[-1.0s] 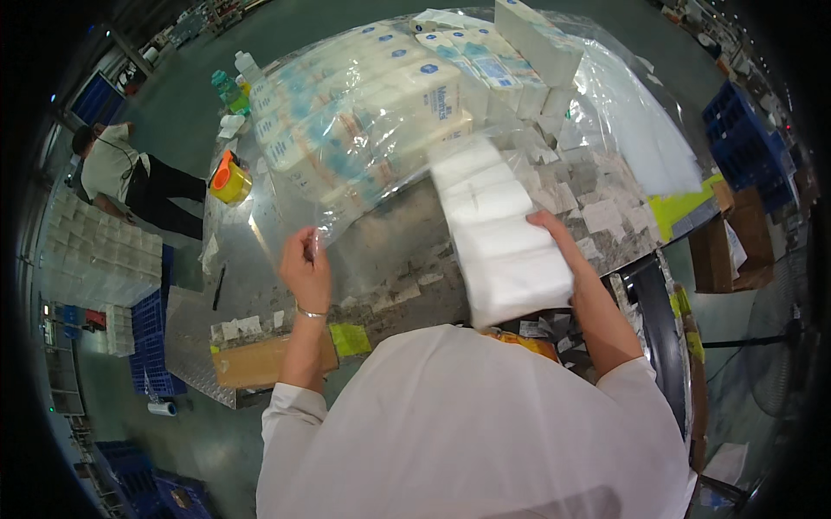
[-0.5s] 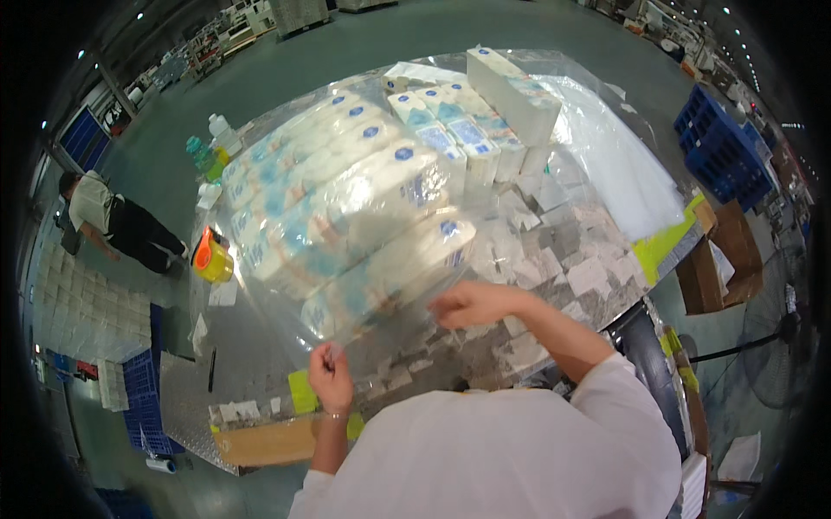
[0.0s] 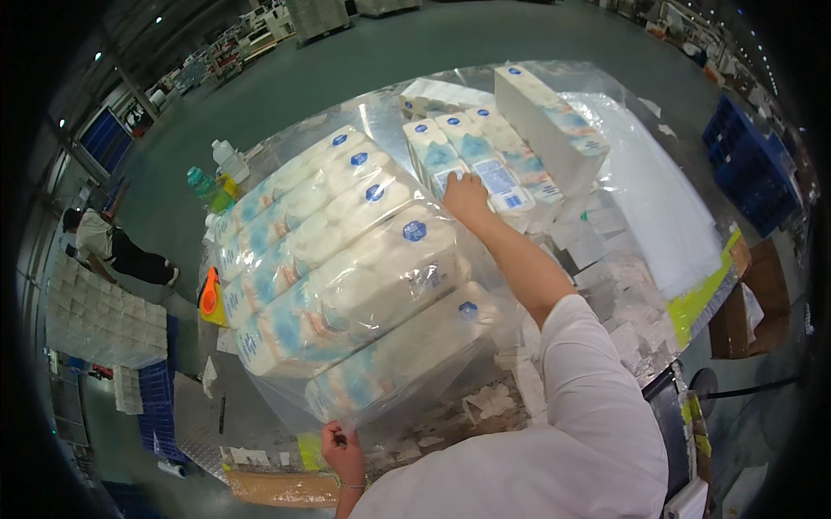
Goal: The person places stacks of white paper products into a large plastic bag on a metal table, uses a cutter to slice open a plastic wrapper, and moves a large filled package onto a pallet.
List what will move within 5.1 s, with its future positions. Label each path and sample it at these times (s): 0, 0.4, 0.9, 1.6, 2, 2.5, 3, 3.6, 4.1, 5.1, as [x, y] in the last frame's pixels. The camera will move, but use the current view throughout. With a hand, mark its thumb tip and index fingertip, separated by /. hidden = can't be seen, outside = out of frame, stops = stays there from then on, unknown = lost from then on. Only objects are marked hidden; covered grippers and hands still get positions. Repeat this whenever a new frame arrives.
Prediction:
large clear plastic bag: [344, 279] [343, 284] [358, 306] [374, 388] [374, 388] [374, 388] [353, 335] [304, 392] [305, 349] [346, 303]
pack of toilet paper rolls: [436, 158] [449, 183] [560, 365] [609, 432] [594, 455] [567, 432] [497, 481] [484, 456] [337, 387] [366, 325]
left hand: [353, 424]/[345, 426] [357, 424]/[349, 421] [411, 457]/[404, 448] [574, 393]/[591, 370] [566, 371]/[579, 355] [479, 424]/[457, 382] [320, 396]/[312, 388] [325, 441]/[316, 439] [363, 449]/[355, 444] [325, 425]/[317, 439]
right hand: [439, 200]/[456, 182] [463, 220]/[481, 202] [591, 388]/[585, 371] [645, 424]/[615, 396] [621, 439]/[605, 377] [611, 446]/[612, 374] [587, 482]/[562, 413] [540, 443]/[554, 385] [443, 339]/[450, 290] [531, 312]/[521, 301]

